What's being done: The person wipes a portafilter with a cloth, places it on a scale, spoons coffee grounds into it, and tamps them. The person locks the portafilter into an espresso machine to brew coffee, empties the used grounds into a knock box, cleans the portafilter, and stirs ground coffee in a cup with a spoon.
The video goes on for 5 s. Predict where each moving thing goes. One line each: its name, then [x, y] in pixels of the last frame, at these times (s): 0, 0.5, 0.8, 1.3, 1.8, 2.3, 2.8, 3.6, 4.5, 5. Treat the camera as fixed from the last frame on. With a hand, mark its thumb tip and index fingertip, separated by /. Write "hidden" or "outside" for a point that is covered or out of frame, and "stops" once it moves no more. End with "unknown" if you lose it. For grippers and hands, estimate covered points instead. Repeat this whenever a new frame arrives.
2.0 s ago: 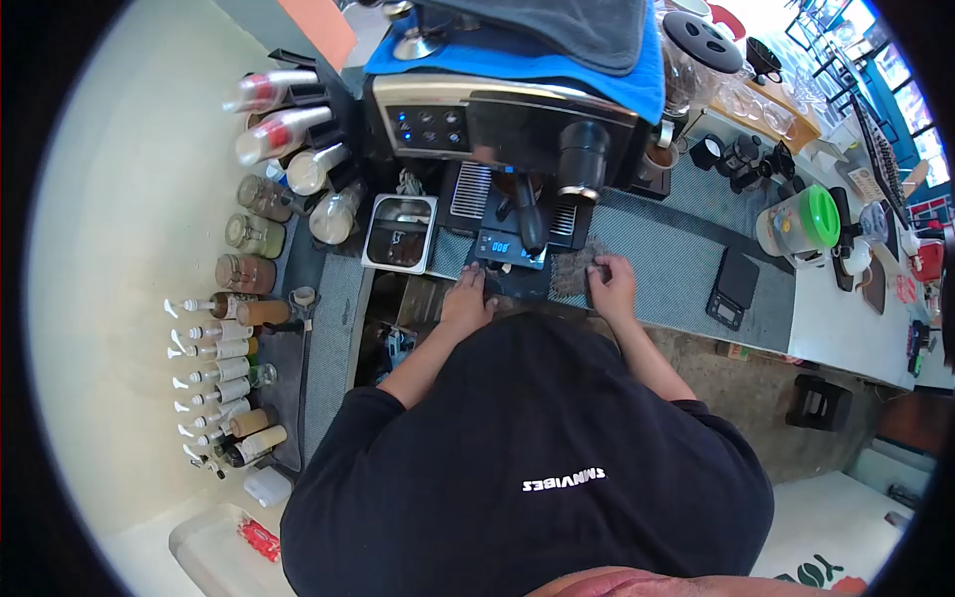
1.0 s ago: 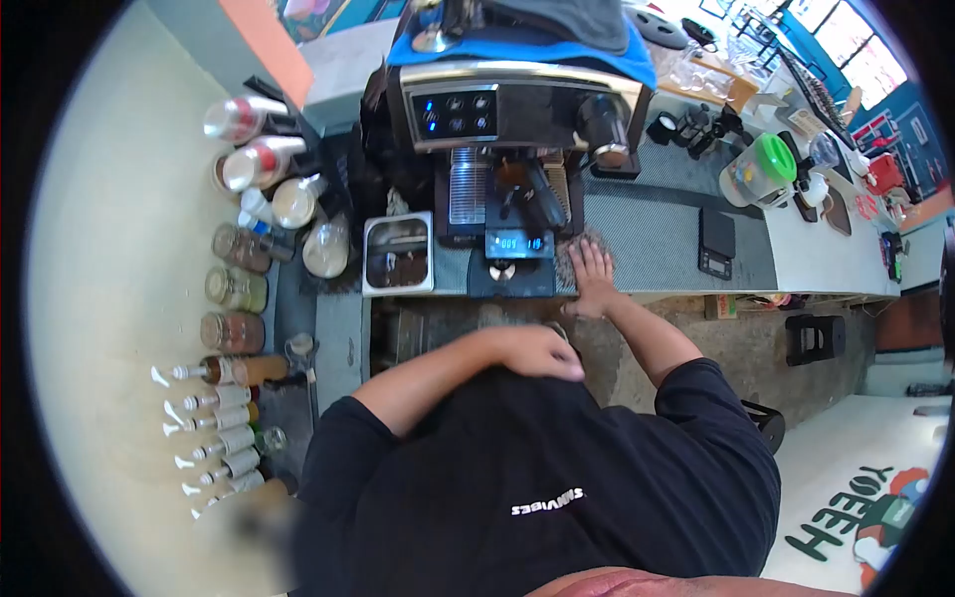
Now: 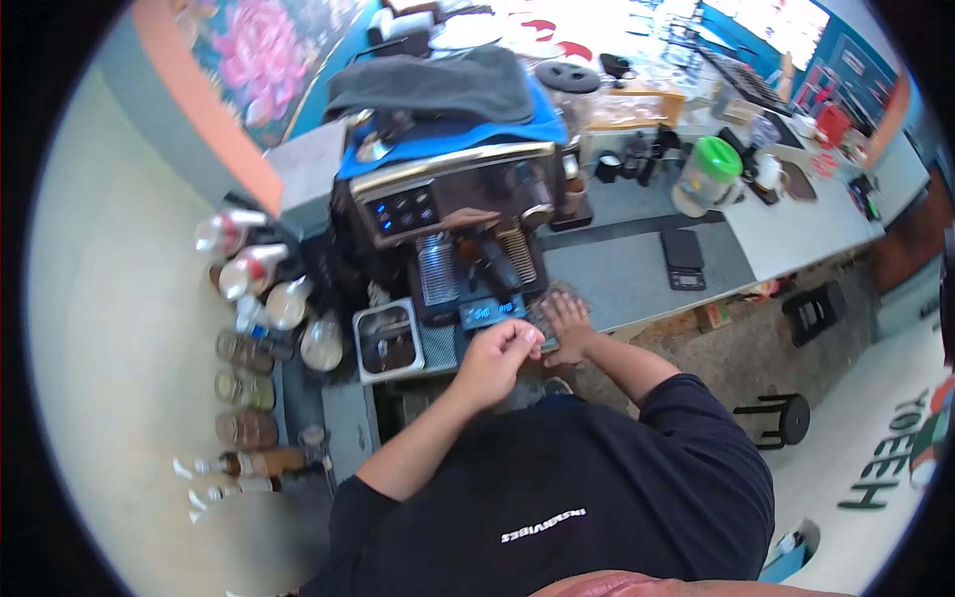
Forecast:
stainless steel knock box: [388, 340] [388, 340] [388, 340] [388, 340] [388, 340] [388, 340] [387, 341] [425, 385] [461, 490] [454, 543]
left hand: [532, 332]/[539, 341] [396, 247]/[345, 231] [410, 226]/[350, 215] [433, 273]/[386, 256] [474, 317]/[468, 308] [479, 344]/[474, 335] [406, 356]/[419, 368] [416, 419]/[425, 423] [467, 525]/[472, 493] [487, 559]/[480, 540]

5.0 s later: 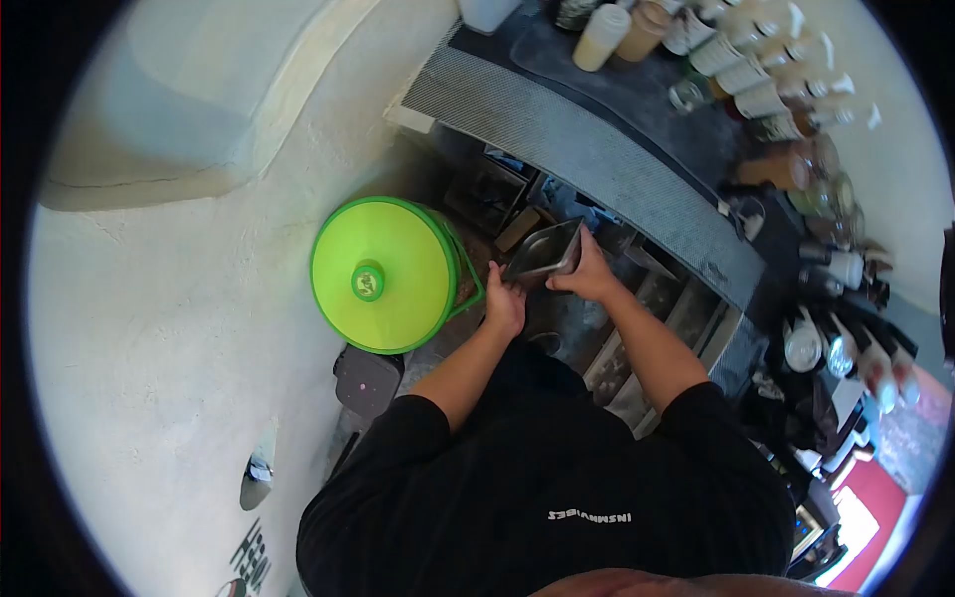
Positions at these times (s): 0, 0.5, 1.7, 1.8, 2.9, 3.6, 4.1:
stainless steel knock box: [543, 254] [482, 196] [676, 400] [692, 415] [755, 393] [790, 469] [790, 469]
left hand: [489, 261]/[511, 260] [483, 214]/[469, 229] [617, 354]/[623, 355] [635, 363]/[642, 365] [728, 381]/[728, 374] [771, 475]/[767, 469] [786, 525]/[817, 497]
right hand: [551, 281]/[580, 221] [480, 192]/[497, 192] [636, 419]/[707, 385] [650, 429]/[716, 411] [641, 474]/[646, 470] [646, 477]/[642, 482] [650, 483]/[643, 485]

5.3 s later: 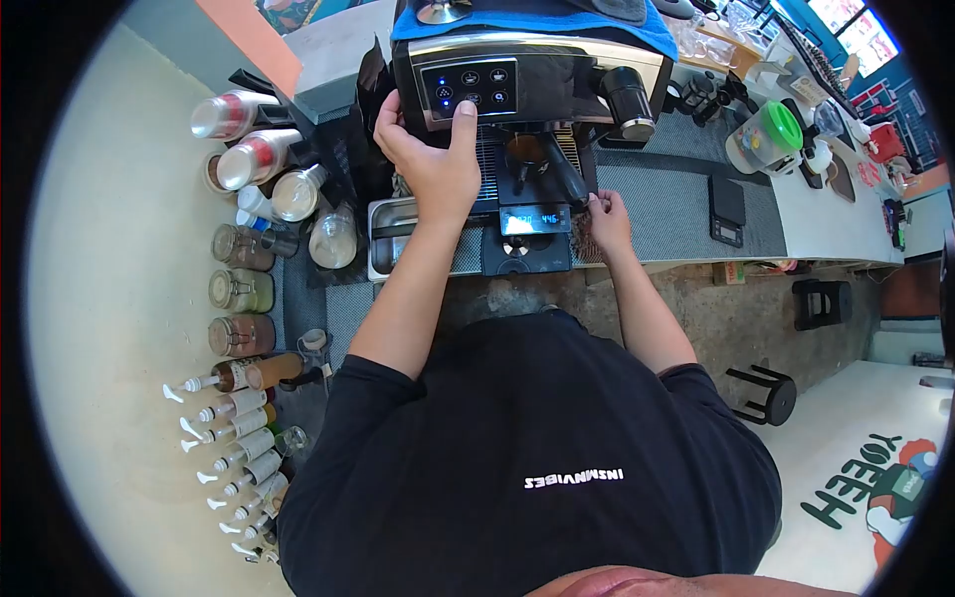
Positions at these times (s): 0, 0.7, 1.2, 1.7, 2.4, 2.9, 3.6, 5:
black digital scale with blue display: [534, 204] [534, 204] [534, 204] [534, 204] [539, 207] [544, 209] [654, 212] [648, 203]
left hand: [470, 107]/[398, 95] [470, 107]/[398, 95] [467, 105]/[397, 95] [468, 104]/[400, 96] [518, 190]/[510, 185] [537, 179]/[534, 184] [514, 192]/[514, 189] [523, 231]/[511, 222]
right hand: [589, 194]/[592, 195] [587, 195]/[591, 195] [587, 195]/[592, 195] [589, 193]/[593, 195] [568, 213]/[566, 211] [569, 218]/[564, 211] [678, 241]/[675, 234] [645, 242]/[638, 211]

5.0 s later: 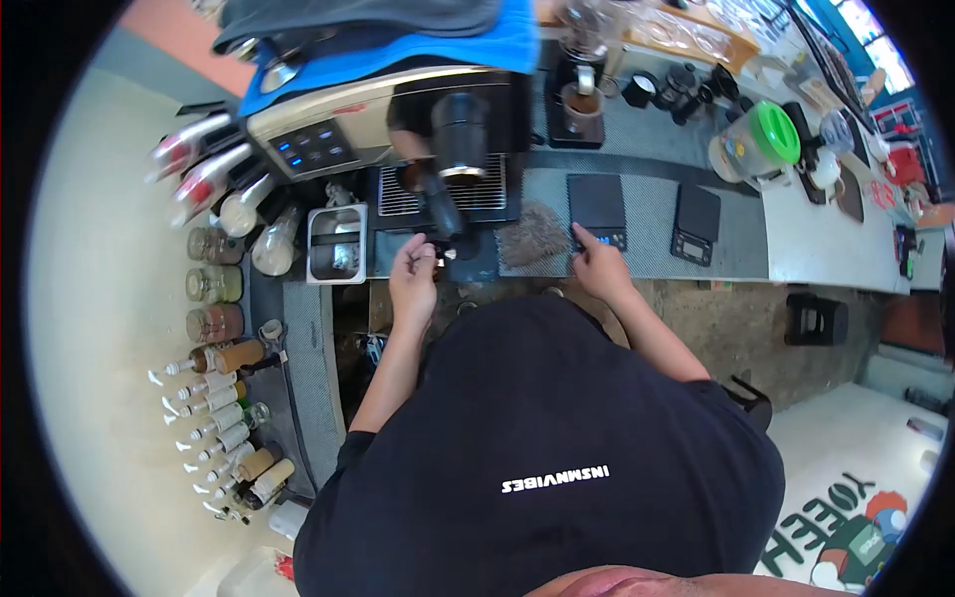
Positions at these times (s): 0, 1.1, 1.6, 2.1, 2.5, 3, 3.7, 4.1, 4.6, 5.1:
portafilter with black handle: [437, 197] [373, 184] [378, 197] [353, 206] [336, 252] [334, 258] [348, 266] [402, 307] [436, 323] [354, 415]
shaggy gray cloth: [531, 236] [531, 236] [531, 236] [531, 236] [531, 236] [531, 236] [531, 236] [533, 234] [468, 283] [350, 372]
left hand: [431, 249]/[425, 237] [386, 294]/[388, 285] [402, 270]/[415, 255] [410, 251]/[409, 241] [346, 287]/[354, 283] [352, 288]/[355, 279] [352, 278]/[373, 268] [425, 306]/[433, 316] [457, 339]/[454, 348] [372, 424]/[377, 432]
right hand: [577, 260]/[575, 224] [361, 170]/[356, 174] [370, 209]/[371, 209] [357, 237]/[363, 239] [352, 274]/[343, 252] [356, 276]/[342, 260] [357, 275]/[351, 260] [503, 273]/[493, 254] [478, 281]/[480, 268] [336, 383]/[329, 369]

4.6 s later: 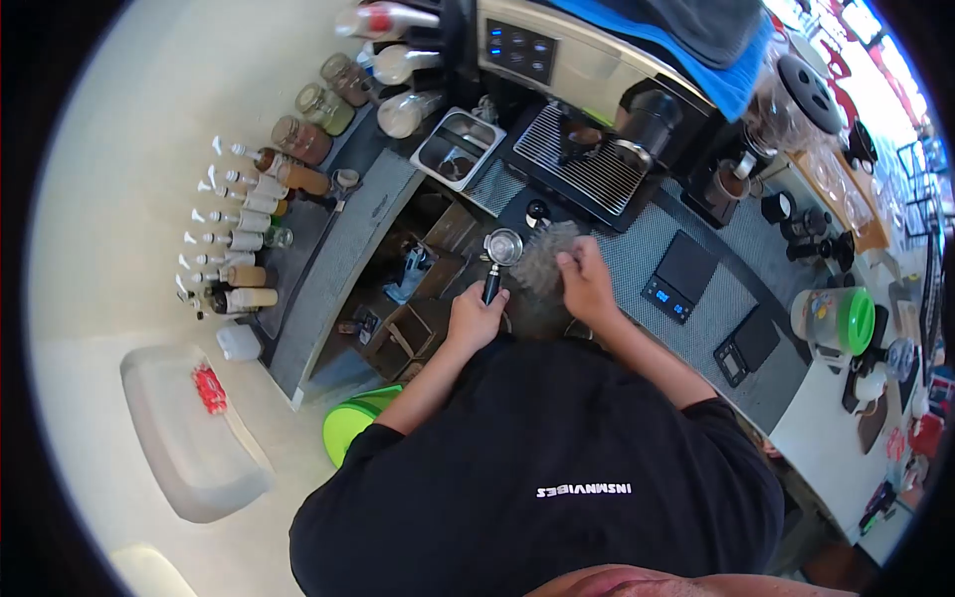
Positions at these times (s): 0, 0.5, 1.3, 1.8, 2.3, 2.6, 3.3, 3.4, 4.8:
portafilter with black handle: [497, 267] [366, 293] [337, 342] [328, 324] [343, 318] [338, 324] [318, 316] [315, 314] [335, 295]
shaggy gray cloth: [546, 255] [384, 258] [333, 327] [339, 307] [319, 301] [315, 305] [300, 294] [308, 296] [388, 269]
left hand: [505, 292]/[496, 298] [378, 310]/[377, 320] [352, 352]/[349, 357] [339, 339]/[335, 341] [354, 331]/[351, 338] [348, 335]/[349, 342] [330, 332]/[323, 327] [325, 333]/[314, 327] [347, 314]/[349, 314]
right hand: [560, 257]/[569, 248] [378, 254]/[380, 239] [329, 328]/[329, 332] [334, 298]/[332, 299] [334, 304]/[316, 293] [334, 302]/[323, 306] [326, 307]/[312, 300] [331, 308]/[319, 301] [413, 260]/[402, 246]

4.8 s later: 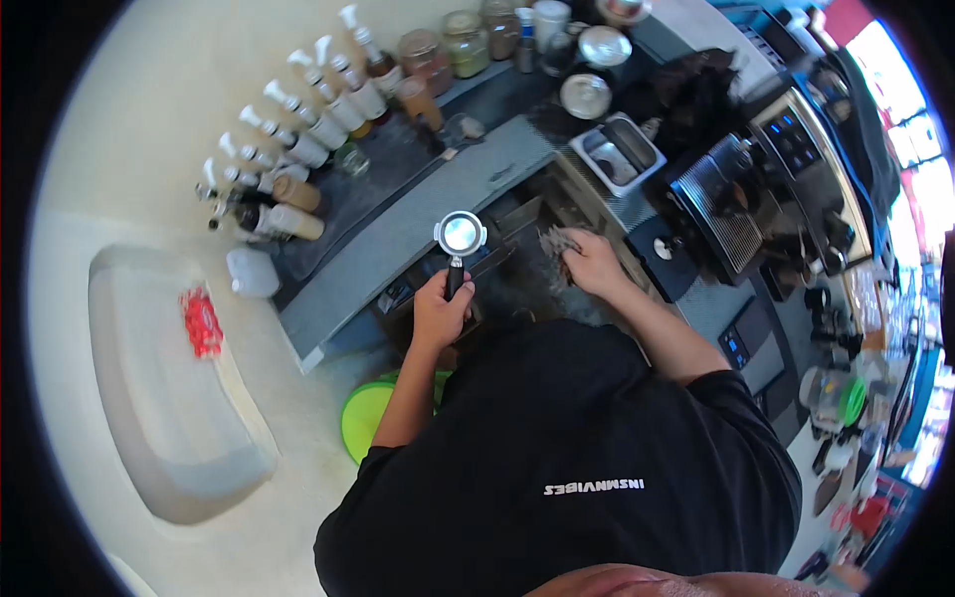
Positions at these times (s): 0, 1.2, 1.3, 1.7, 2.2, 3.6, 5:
portafilter with black handle: [458, 257] [767, 330] [762, 325] [757, 319] [758, 319] [778, 321] [780, 320]
shaggy gray cloth: [560, 252] [787, 309] [787, 309] [787, 309] [787, 309] [787, 309] hidden
left hand: [470, 285]/[469, 285] [810, 375]/[805, 365] [847, 388]/[846, 383] [918, 376]/[916, 398] [775, 327]/[764, 319] [776, 319]/[777, 301] [805, 290]/[802, 260]
right hand: [568, 249]/[556, 229] [761, 342]/[764, 347] [758, 339]/[761, 341] [756, 330]/[759, 329] [758, 333]/[762, 328] [810, 317]/[820, 309] [815, 281]/[813, 275]

